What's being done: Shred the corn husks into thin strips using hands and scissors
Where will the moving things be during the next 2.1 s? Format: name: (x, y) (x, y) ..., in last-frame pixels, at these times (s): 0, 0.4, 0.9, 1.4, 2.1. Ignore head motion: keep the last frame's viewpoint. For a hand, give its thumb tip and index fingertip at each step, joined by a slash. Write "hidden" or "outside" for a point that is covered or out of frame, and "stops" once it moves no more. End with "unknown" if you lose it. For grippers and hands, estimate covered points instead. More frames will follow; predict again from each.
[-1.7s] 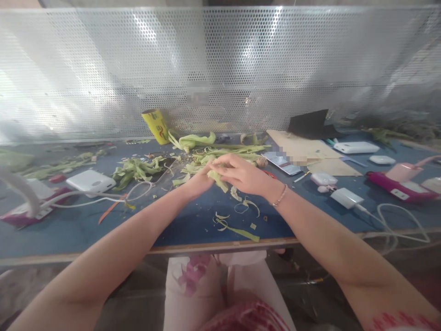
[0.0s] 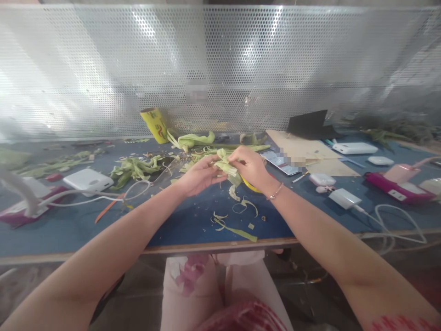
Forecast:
right hand: (230, 160)/(231, 166) (233, 163)/(229, 168) (229, 163)/(223, 167) (225, 166)/(224, 162) (227, 166)/(222, 158)

